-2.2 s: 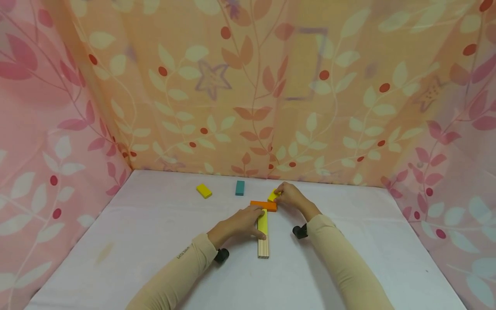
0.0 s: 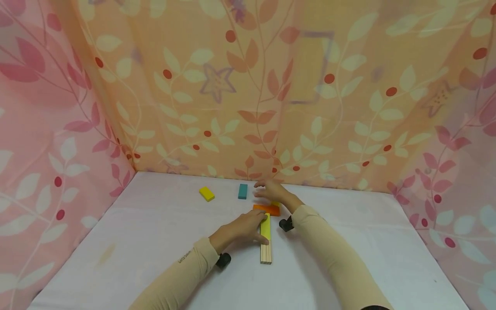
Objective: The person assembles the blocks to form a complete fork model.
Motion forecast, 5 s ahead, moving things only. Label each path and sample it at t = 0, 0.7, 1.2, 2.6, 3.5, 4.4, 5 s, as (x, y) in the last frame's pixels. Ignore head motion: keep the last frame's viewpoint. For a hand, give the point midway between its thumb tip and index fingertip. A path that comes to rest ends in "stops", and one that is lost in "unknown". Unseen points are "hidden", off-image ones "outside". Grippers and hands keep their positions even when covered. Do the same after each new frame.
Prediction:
teal block: (243, 191) (243, 191) (244, 192) (252, 189) (263, 191) (266, 196) (265, 198)
right hand: (253, 192) (244, 193) (243, 195) (250, 192) (261, 194) (265, 200) (264, 201)

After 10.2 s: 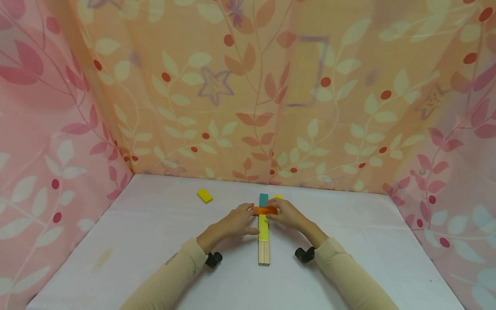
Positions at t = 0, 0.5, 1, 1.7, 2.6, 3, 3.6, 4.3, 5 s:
small yellow block: (205, 196) (205, 196) (205, 196) (205, 196) (206, 195) (206, 195) (206, 196) (218, 192) (235, 194)
left hand: (259, 225) (245, 211) (234, 201) (215, 195) (205, 196) (205, 196) (205, 196) (218, 193) (236, 196)
right hand: (263, 214) (261, 224) (261, 232) (260, 236) stops

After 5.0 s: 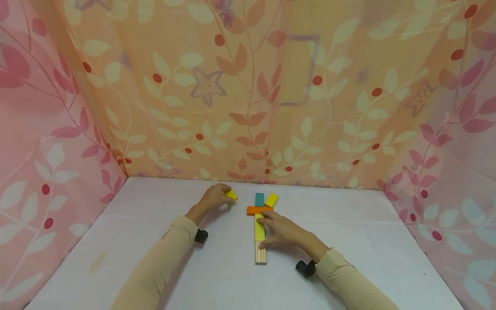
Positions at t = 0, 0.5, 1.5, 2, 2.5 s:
small yellow block: (230, 195) (238, 194) (249, 197) stops
left hand: (232, 196) (239, 196) (250, 199) stops

